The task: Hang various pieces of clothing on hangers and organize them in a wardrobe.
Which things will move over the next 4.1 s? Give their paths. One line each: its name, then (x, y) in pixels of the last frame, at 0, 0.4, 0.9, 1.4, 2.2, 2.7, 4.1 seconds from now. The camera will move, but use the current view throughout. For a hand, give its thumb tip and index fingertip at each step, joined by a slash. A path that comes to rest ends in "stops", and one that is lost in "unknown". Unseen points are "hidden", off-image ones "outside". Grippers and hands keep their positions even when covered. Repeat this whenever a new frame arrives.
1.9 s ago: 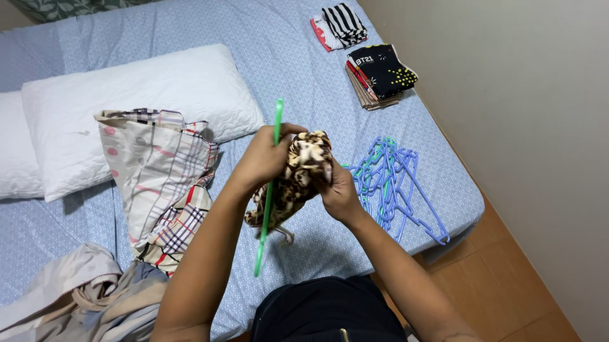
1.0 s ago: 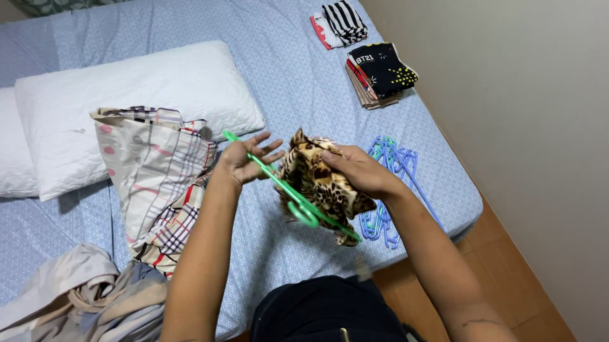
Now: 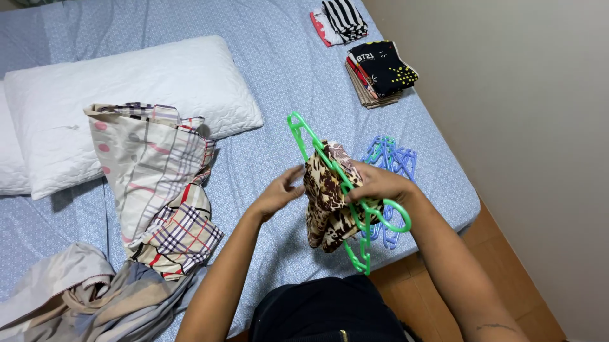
green plastic hanger: (344, 185) (342, 193) (326, 188) (292, 181) (291, 160) (294, 167) (329, 91)
leopard print garment: (331, 198) (317, 201) (328, 174) (335, 170) (302, 160) (305, 186) (299, 123)
left hand: (307, 186)/(303, 166) (286, 165)/(285, 172) (322, 188)/(326, 183) (290, 164)/(306, 162) (286, 133)/(305, 130) (294, 145)/(314, 140) (344, 188)/(324, 155)
right hand: (347, 199)/(333, 166) (337, 199)/(332, 172) (324, 168)/(326, 152) (348, 169)/(343, 141) (303, 210)/(308, 191) (323, 180)/(322, 175) (351, 126)/(346, 102)

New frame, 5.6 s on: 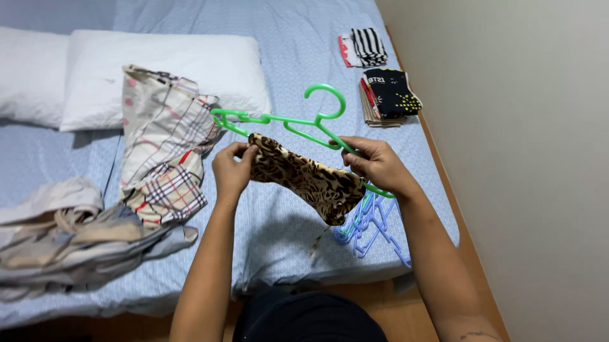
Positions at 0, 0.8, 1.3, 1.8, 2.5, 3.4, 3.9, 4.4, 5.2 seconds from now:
green plastic hanger: (304, 133) (126, 305) outside outside hidden hidden hidden hidden hidden
leopard print garment: (304, 179) (183, 332) outside outside outside hidden hidden hidden hidden
left hand: (253, 142)/(247, 143) (153, 323)/(144, 315) outside outside unknown
right hand: (344, 158)/(334, 141) (200, 265)/(159, 272) outside outside outside unknown

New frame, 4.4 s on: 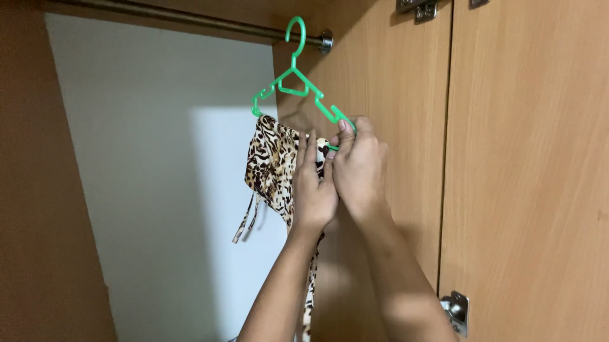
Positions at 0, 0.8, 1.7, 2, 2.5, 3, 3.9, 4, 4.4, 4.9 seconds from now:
green plastic hanger: (297, 95) (303, 100) (331, 104) hidden hidden hidden hidden hidden hidden hidden
leopard print garment: (278, 171) (298, 172) (312, 161) (312, 161) (312, 161) (312, 161) hidden hidden hidden hidden
left hand: (330, 155)/(311, 131) (328, 137)/(314, 122) (297, 269)/(285, 245) (235, 308)/(230, 283) outside outside unknown
right hand: (344, 122)/(342, 129) (337, 103)/(345, 102) (330, 247)/(335, 223) (280, 288)/(285, 266) outside outside unknown

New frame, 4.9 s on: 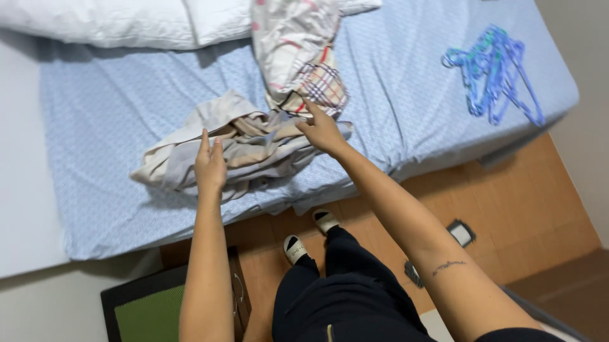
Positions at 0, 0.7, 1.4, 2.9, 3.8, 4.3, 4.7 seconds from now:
bunch of blue and teal hangers: (490, 74) (490, 74) (490, 74) outside (346, 7) (224, 135) (224, 135)
left hand: (217, 140)/(205, 132) (368, 107)/(365, 105) (419, 82)/(414, 75) (406, 77)/(399, 80) (335, 101)/(315, 104) (356, 53)/(337, 46) (422, 24)/(407, 14)
right hand: (297, 123)/(305, 98) (430, 111)/(428, 107) (455, 92)/(456, 78) (419, 69)/(424, 63) (343, 52)/(341, 33) (367, 46)/(367, 30) (436, 20)/(442, 3)

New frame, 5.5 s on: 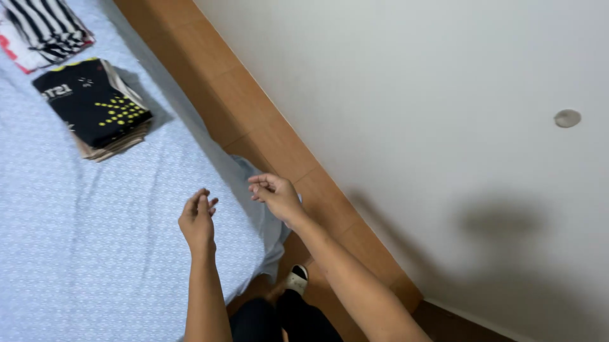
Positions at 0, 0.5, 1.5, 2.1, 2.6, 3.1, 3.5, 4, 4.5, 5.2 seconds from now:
folded clothes stack with striped top: (43, 30) (43, 30) (43, 30) (43, 30) outside outside outside (42, 2) (57, 200) outside
left hand: (203, 196)/(206, 190) (216, 144)/(214, 140) (150, 153)/(137, 166) (149, 144)/(143, 156) (149, 136)/(148, 158) (137, 126)/(136, 137) (130, 133)/(125, 140) (102, 139)/(81, 152) (124, 281)/(109, 303) outside
right hand: (255, 187)/(250, 181) (273, 133)/(266, 130) (182, 110)/(175, 103) (173, 117)/(172, 113) (160, 107)/(162, 90) (144, 104)/(148, 106) (147, 105)/(147, 111) (122, 103)/(114, 109) (113, 219)/(93, 228) outside

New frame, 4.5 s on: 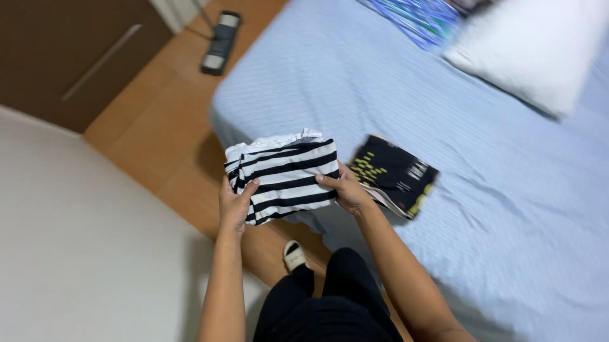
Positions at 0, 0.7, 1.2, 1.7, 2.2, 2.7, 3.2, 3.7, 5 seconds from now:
folded clothes stack with striped top: (283, 178) outside outside outside outside outside outside outside outside
left hand: (256, 180)/(244, 166) (107, 286)/(86, 294) (43, 280)/(29, 278) (25, 216)/(17, 205) (54, 126)/(51, 116) (105, 38)/(106, 33) (193, 1)/outside (262, 9)/(269, 17) (288, 45)/(289, 41)
right hand: (317, 177)/(317, 157) (132, 231)/(94, 204) (74, 238)/(55, 211) (73, 194)/(79, 176) (95, 115)/(101, 105) (142, 39)/(150, 38) (210, 16)/(217, 20) (271, 35)/(275, 39) (311, 61)/(320, 62)

